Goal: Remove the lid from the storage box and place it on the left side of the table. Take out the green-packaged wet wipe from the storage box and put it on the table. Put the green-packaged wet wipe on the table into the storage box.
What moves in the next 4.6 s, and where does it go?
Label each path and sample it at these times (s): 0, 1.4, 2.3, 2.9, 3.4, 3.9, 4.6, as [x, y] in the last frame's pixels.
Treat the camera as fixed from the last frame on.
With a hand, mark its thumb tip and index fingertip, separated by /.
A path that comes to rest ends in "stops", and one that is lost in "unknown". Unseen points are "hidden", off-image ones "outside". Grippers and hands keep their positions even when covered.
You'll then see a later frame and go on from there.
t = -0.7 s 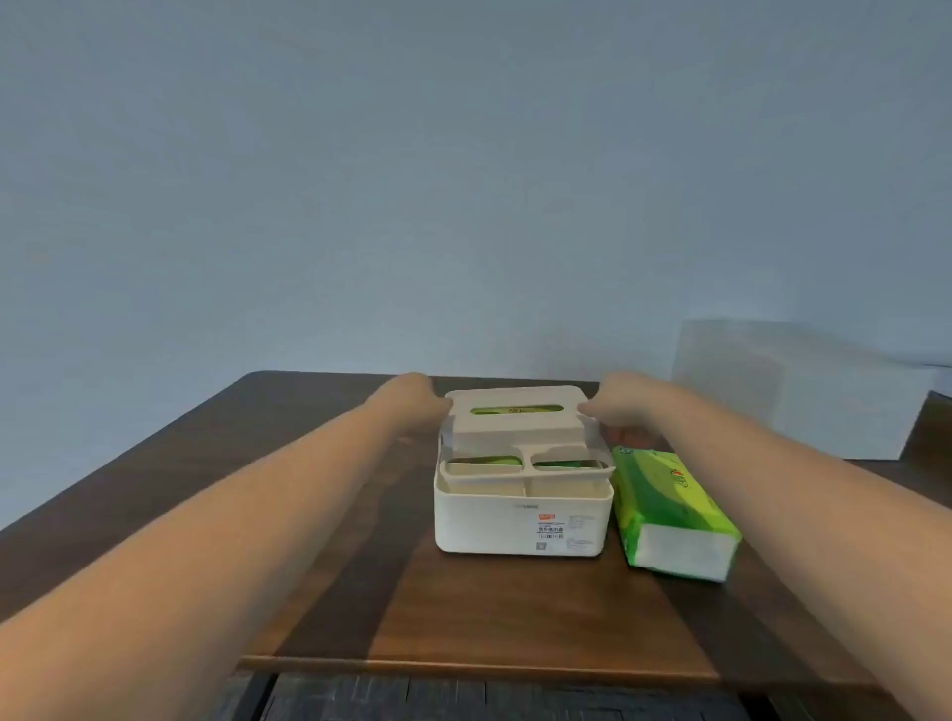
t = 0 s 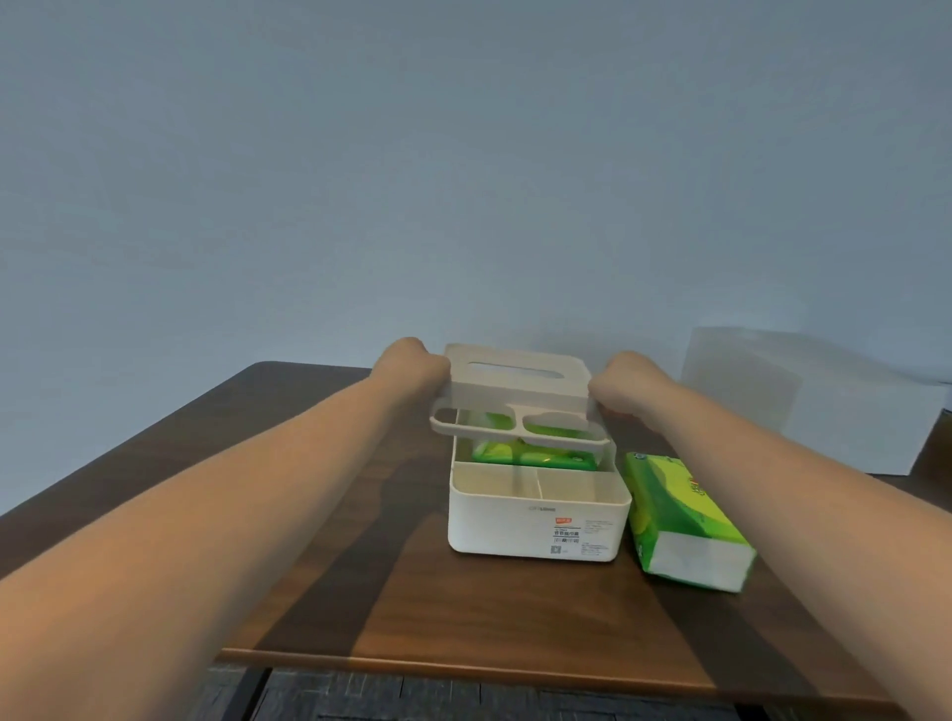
white slotted lid: [519, 394] [299, 451] [366, 449] stops
flat green wipe pack: [533, 446] [533, 446] [542, 431] [551, 397] [463, 363] [451, 407] [435, 410]
thick green wipe pack: [684, 520] [684, 520] [678, 530] [669, 509] [586, 379] [532, 425] [534, 429]
left hand: [435, 377]/[432, 376] [253, 436]/[254, 423] [530, 442]/[505, 387] [497, 374]/[496, 378] [407, 357]/[415, 365] [413, 401]/[426, 396] [364, 394]/[368, 388]
right hand: [603, 407]/[604, 409] [398, 433]/[399, 450] [619, 481]/[654, 450] [617, 478]/[640, 437] [563, 377]/[555, 311] [514, 441]/[476, 368] [453, 401]/[451, 385]

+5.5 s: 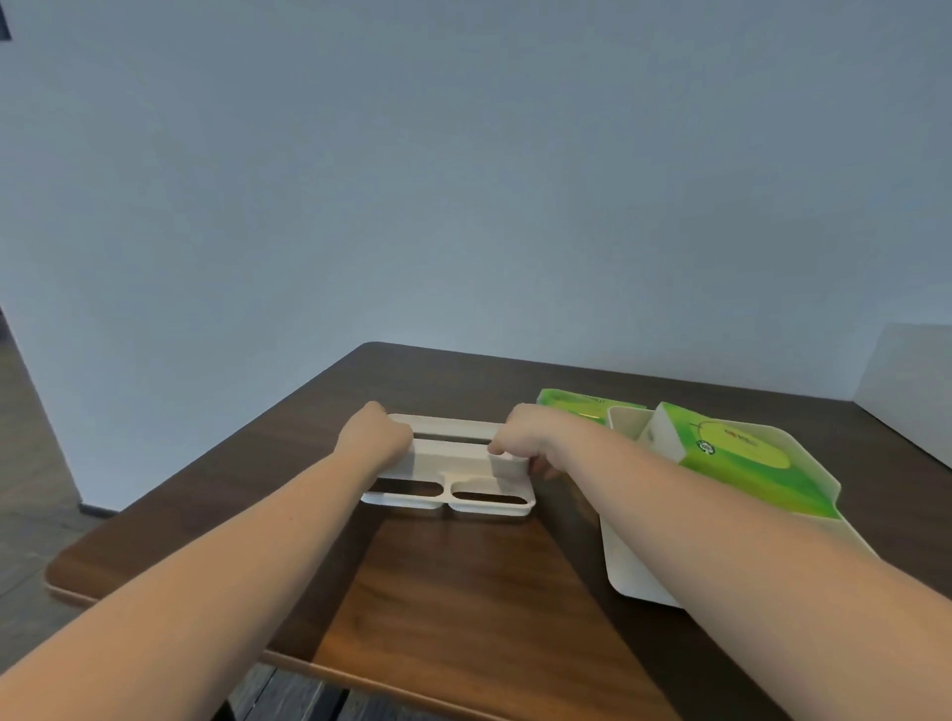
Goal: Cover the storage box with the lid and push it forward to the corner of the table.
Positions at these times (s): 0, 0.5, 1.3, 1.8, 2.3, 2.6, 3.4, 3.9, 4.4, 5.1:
white slotted lid: [449, 462] [577, 422] [888, 495] [880, 497] [839, 489] [885, 510] outside outside outside outside
white storage box: [699, 528] [699, 528] [699, 528] [699, 528] [699, 528] [699, 528] [710, 542] [711, 543] [753, 527] [883, 440]
thick green wipe pack: [739, 461] [739, 461] [739, 461] [739, 461] [739, 461] [739, 461] [744, 456] [748, 463] [797, 446] [910, 371]
left hand: [394, 430]/[379, 417] [465, 364]/[438, 370] [623, 426]/[618, 410] [610, 452]/[634, 437] [609, 420]/[611, 417] [626, 413]/[617, 442] [625, 479]/[635, 491] [625, 488]/[628, 520] [662, 469]/[672, 504] [805, 397]/[817, 413]
right hand: [498, 445]/[510, 437] [610, 399]/[616, 383] [810, 453]/[822, 472] [810, 465]/[801, 477] [810, 469]/[809, 482] [815, 446]/[808, 483] [851, 523]/[840, 552] [877, 578]/[852, 590] [894, 549]/[892, 541] outside

